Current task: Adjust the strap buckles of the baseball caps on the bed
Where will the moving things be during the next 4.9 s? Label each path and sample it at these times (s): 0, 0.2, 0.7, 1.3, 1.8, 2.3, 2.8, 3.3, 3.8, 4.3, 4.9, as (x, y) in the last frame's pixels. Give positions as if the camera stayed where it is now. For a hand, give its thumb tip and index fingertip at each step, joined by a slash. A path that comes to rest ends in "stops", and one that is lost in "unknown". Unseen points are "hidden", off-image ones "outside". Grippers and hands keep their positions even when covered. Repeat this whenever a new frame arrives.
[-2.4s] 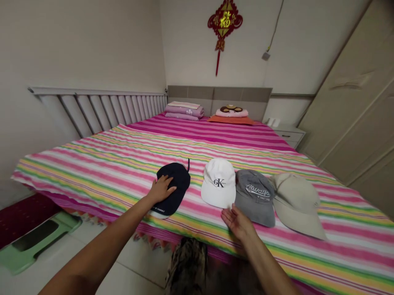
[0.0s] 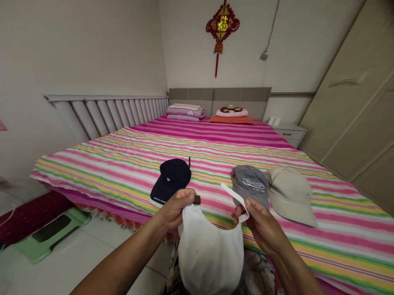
white CK baseball cap: (211, 248) (189, 235) (169, 178) stops
gray Always baseball cap: (251, 184) (251, 184) (251, 184) (251, 184) (228, 210) (240, 238) (236, 248) (232, 248) (231, 251) (230, 254) (229, 255)
left hand: (197, 197)/(191, 202) (173, 182)/(171, 183) (173, 147)/(169, 144) (193, 187)/(194, 180) (206, 178)/(213, 182) (224, 230)/(236, 209) (229, 227)/(233, 217) (235, 220)/(231, 217) (235, 221)/(236, 223) (234, 218)/(235, 221) (231, 216)/(228, 219)
right hand: (245, 199)/(241, 212) (225, 181)/(224, 192) (202, 159)/(200, 161) (252, 207)/(256, 209) (245, 240)/(238, 233) (247, 215)/(239, 210) (246, 217)/(239, 212) (242, 219)/(235, 214) (244, 214)/(241, 225) (241, 216)/(237, 219) (250, 209)/(246, 211)

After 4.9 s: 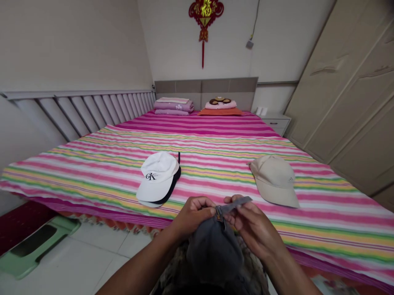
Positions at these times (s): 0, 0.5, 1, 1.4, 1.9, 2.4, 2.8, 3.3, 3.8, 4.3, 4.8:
gray Always baseball cap: (215, 247) (198, 226) (155, 171) stops
beige baseball cap: (275, 179) (275, 179) (275, 179) (275, 179) (271, 175) (225, 192) (221, 237) (218, 245) (220, 248) (188, 236) (152, 176)
left hand: (216, 209)/(215, 212) (177, 188)/(177, 190) unknown
right hand: (235, 200)/(231, 203) (224, 189)/(225, 196) (187, 145)/(187, 145) (236, 194)/(237, 193) (272, 190)/(276, 188) (233, 231)/(231, 225) (243, 200)/(233, 197) (227, 204)/(230, 215) (226, 206)/(230, 216) (217, 204)/(218, 208) (176, 146)/(176, 148)

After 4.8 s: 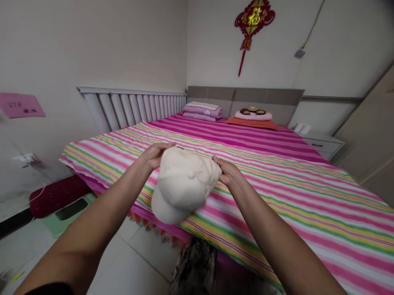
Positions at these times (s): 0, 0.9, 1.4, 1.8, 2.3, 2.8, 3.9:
gray Always baseball cap: (190, 180) (190, 180) (173, 205) (178, 211) (192, 189) stops
navy baseball cap: (201, 187) (201, 187) (204, 187) (208, 189) (210, 192) stops
left hand: (173, 147)/(178, 145) (179, 159)/(178, 155) (178, 169)/(185, 180) (178, 173)/(185, 180) (168, 194)/(170, 193) (211, 260)/(210, 274) (213, 215)/(211, 220)
right hand: (212, 155)/(211, 158) (199, 190)/(197, 192) (195, 192)/(197, 194) (200, 195)/(199, 197) (208, 230)/(205, 234) (218, 276)/(218, 287) (247, 246)/(242, 239)

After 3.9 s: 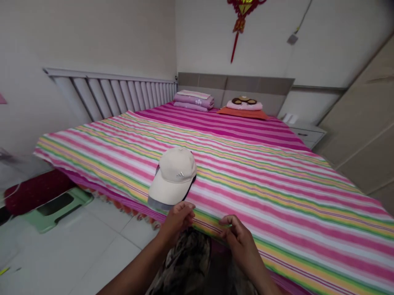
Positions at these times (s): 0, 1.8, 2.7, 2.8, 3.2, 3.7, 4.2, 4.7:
beige baseball cap: (174, 175) (238, 246) (234, 265) (235, 265) (236, 270) (247, 284) (241, 285) (232, 272)
left hand: (194, 203)/(193, 208) (200, 212)/(212, 210) (208, 212)/(207, 214) (209, 212)/(207, 214) (219, 219)/(218, 220) (250, 238)/(249, 232) (251, 253)/(254, 233) (239, 229)/(240, 217)

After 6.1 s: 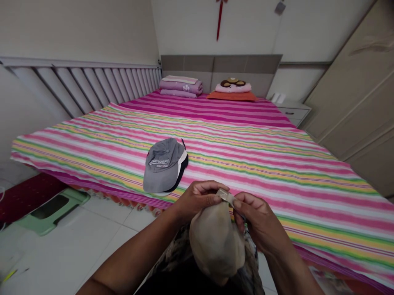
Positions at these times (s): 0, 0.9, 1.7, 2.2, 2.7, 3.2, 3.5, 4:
beige baseball cap: (216, 240) (219, 239) (218, 242) (225, 241) stops
left hand: (222, 200)/(228, 191) (228, 202)/(228, 193) (230, 209)/(230, 196) (221, 197)/(233, 198) (228, 203)/(229, 197) (230, 207)/(232, 199) (229, 207)/(232, 200) (223, 200)/(220, 207)
right hand: (232, 199)/(233, 210) (232, 198)/(236, 212) (235, 199)/(236, 198) (234, 202)/(242, 199) (233, 198)/(236, 207) (233, 200)/(241, 210) (234, 199)/(237, 209) (233, 200)/(234, 209)

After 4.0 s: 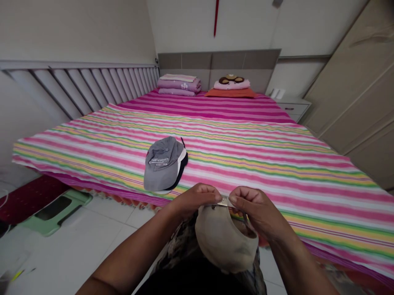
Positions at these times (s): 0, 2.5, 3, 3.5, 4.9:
beige baseball cap: (225, 235) hidden hidden (247, 198) (317, 156)

